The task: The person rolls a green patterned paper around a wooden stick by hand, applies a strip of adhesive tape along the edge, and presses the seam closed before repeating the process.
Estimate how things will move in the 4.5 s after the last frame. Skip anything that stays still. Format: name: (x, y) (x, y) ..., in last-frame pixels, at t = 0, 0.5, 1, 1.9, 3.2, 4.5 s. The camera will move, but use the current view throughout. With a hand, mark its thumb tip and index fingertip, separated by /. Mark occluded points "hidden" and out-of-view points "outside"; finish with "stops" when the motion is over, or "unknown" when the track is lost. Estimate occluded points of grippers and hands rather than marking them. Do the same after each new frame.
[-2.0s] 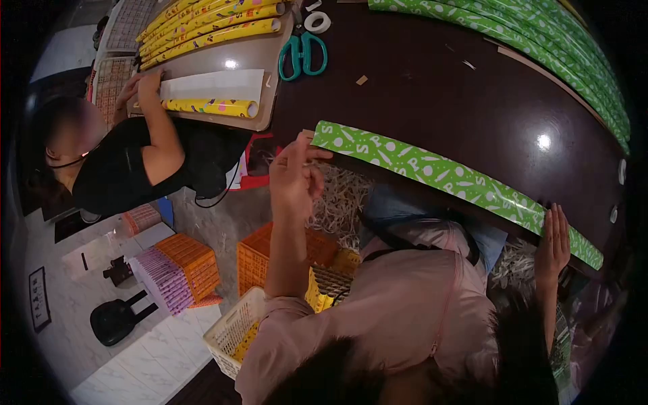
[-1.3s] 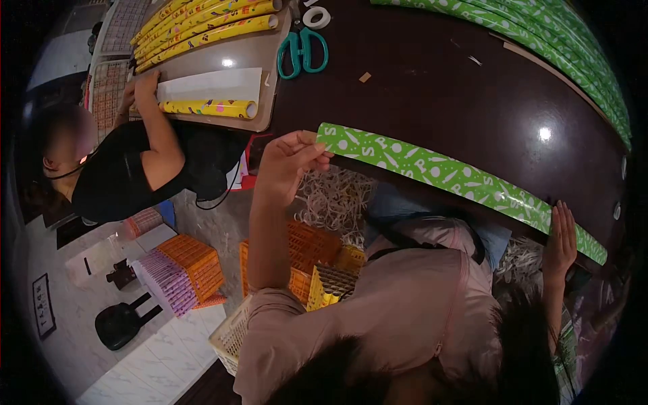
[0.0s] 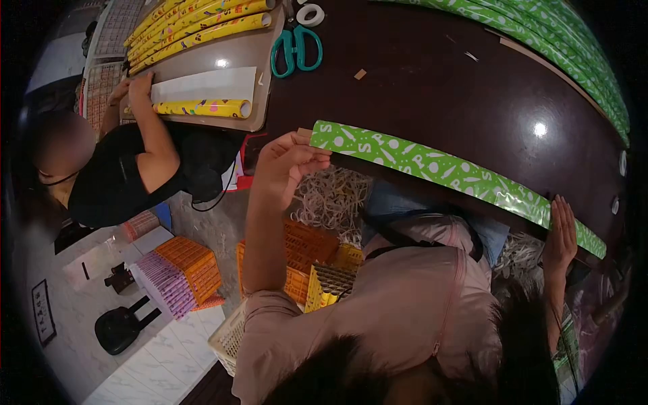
green patterned paper roll with wooden stick: (462, 176) (467, 178) (479, 182) (518, 198) (515, 197) (534, 205)
left hand: (309, 147)/(314, 140) (313, 141)/(316, 143) (268, 134)/(270, 134) (482, 191)/(503, 180) (499, 191)/(498, 206) (516, 202)/(540, 188)
right hand: (559, 220)/(554, 200) (560, 220)/(554, 200) (556, 221)/(553, 199) (555, 225)/(554, 203) (555, 225)/(552, 202) (539, 221)/(543, 198)

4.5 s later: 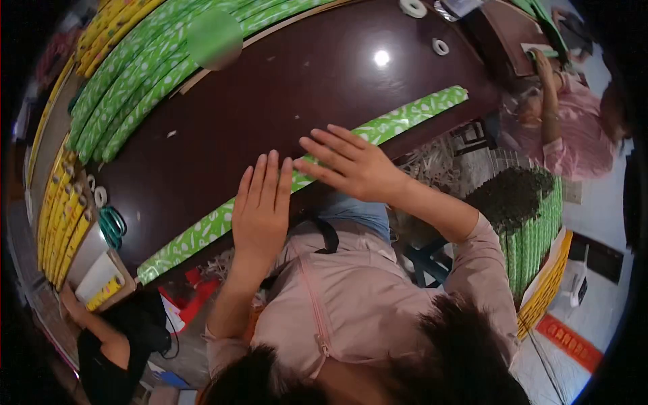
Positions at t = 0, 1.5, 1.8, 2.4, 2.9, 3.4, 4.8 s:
green patterned paper roll with wooden stick: (298, 173) (362, 141) (360, 141) (358, 140) (351, 140) (348, 142) (340, 140)
left hand: (278, 191)/(284, 159) (272, 199)/(293, 166) (274, 197)/(294, 166) (265, 199)/(291, 163) (262, 196)/(300, 167) (264, 192)/(300, 166) unknown
right hand: (328, 172)/(297, 161) (465, 98)/(463, 101) (463, 95)/(462, 103) (459, 92)/(457, 101) (459, 91)/(459, 100) (460, 94)/(462, 100) (443, 107)/(426, 112)

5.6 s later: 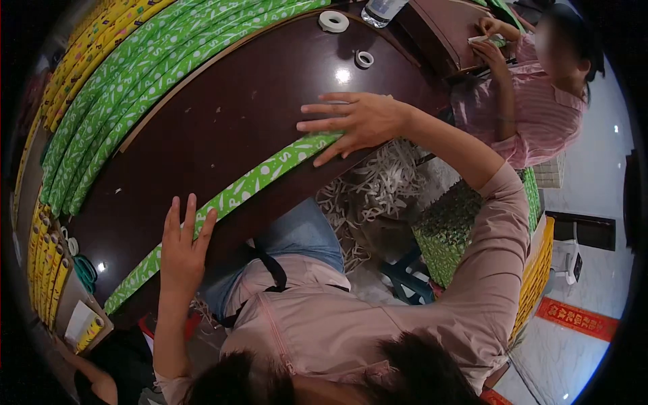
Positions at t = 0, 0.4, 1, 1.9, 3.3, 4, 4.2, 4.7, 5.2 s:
green patterned paper roll with wooden stick: (246, 186) (257, 179) (263, 174) (265, 173) (267, 170) (267, 171) (260, 175) (255, 177) (253, 178)
right hand: (341, 155)/(311, 159) (387, 84)/(394, 66) (340, 131)/(412, 86) (350, 125)/(422, 95) (394, 102)/(426, 84) (399, 99)/(418, 86) (357, 123)/(363, 85) (355, 171)/(336, 133) (397, 130)/(413, 91)

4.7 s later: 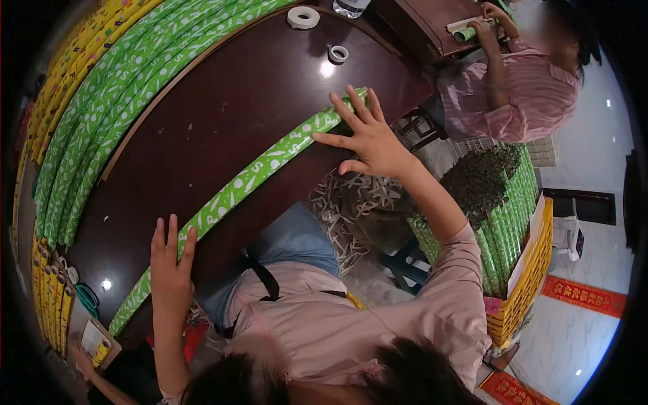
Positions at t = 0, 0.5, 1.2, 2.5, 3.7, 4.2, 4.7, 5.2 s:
green patterned paper roll with wooden stick: (232, 193) (233, 191) (223, 198) (228, 193) (210, 209) (209, 211) (203, 215) (201, 217)
left hand: (173, 262)/(192, 227) (174, 261)/(192, 226) (173, 261)/(190, 226) (172, 260)/(189, 226) (173, 258)/(189, 224) (179, 254)/(189, 224) (176, 255)/(188, 224) (183, 254)/(188, 223)
right hand: (335, 175)/(312, 137) (378, 126)/(391, 82) (313, 146)/(279, 152) (345, 158)/(341, 98) (290, 200)/(250, 154) (255, 239)/(208, 191) (251, 190)/(219, 164) (220, 202)/(212, 192)

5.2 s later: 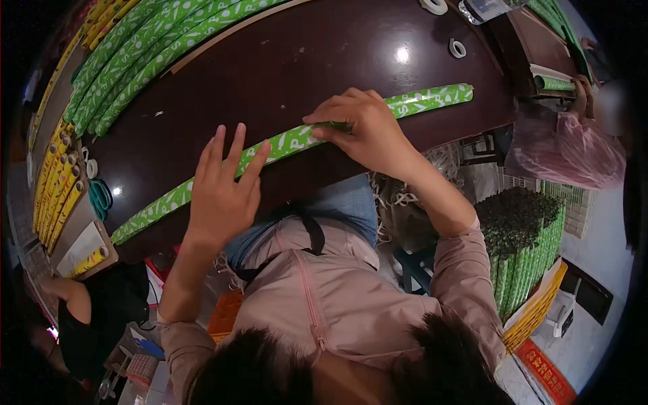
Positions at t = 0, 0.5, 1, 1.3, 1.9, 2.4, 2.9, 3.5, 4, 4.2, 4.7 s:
green patterned paper roll with wooden stick: (287, 143) (288, 142) (293, 139) (291, 139) (290, 141) (288, 141) (294, 141) (296, 137) (296, 138) (294, 136) (309, 131)
left hand: (246, 176)/(269, 144) (303, 140)/(285, 113) (304, 138)/(277, 104) (303, 142)/(274, 105) (288, 142)/(269, 105) (288, 142)/(269, 106) (288, 143)/(271, 107) (291, 142)/(273, 104) (291, 142)/(274, 104) (294, 140)/(275, 104) (300, 136)/(273, 101)
right hand: (316, 135)/(311, 121) (325, 130)/(308, 119) (324, 132)/(309, 118) (323, 134)/(308, 122) (312, 144)/(312, 122) (325, 143)/(311, 126) (335, 139)/(309, 116) (324, 138)/(319, 113) (332, 138)/(317, 100) (345, 137)/(336, 86) (430, 94)/(459, 70)

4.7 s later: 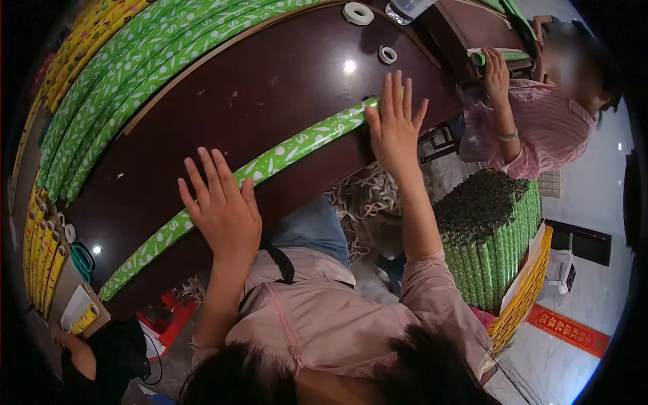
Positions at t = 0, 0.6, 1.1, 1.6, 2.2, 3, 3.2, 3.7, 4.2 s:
green patterned paper roll with wooden stick: (253, 172) (258, 170) (221, 193) (220, 193) (218, 195) (219, 191) (215, 194) (208, 197) (204, 198)
left hand: (245, 178)/(215, 151) (247, 179)/(216, 151) (207, 217)/(199, 182) (203, 215)/(224, 189) (191, 221)/(219, 190) (198, 218)/(214, 191) (202, 218)/(194, 187) (205, 209)/(191, 183) (205, 209)/(192, 184)
right hand: (364, 108)/(389, 77) (373, 119)/(391, 80) (318, 150)/(302, 121) (272, 191)/(238, 174) (273, 188)/(242, 173) (259, 208)/(233, 194) (259, 205)/(234, 192) (229, 198)/(213, 185) (228, 193)/(211, 187)

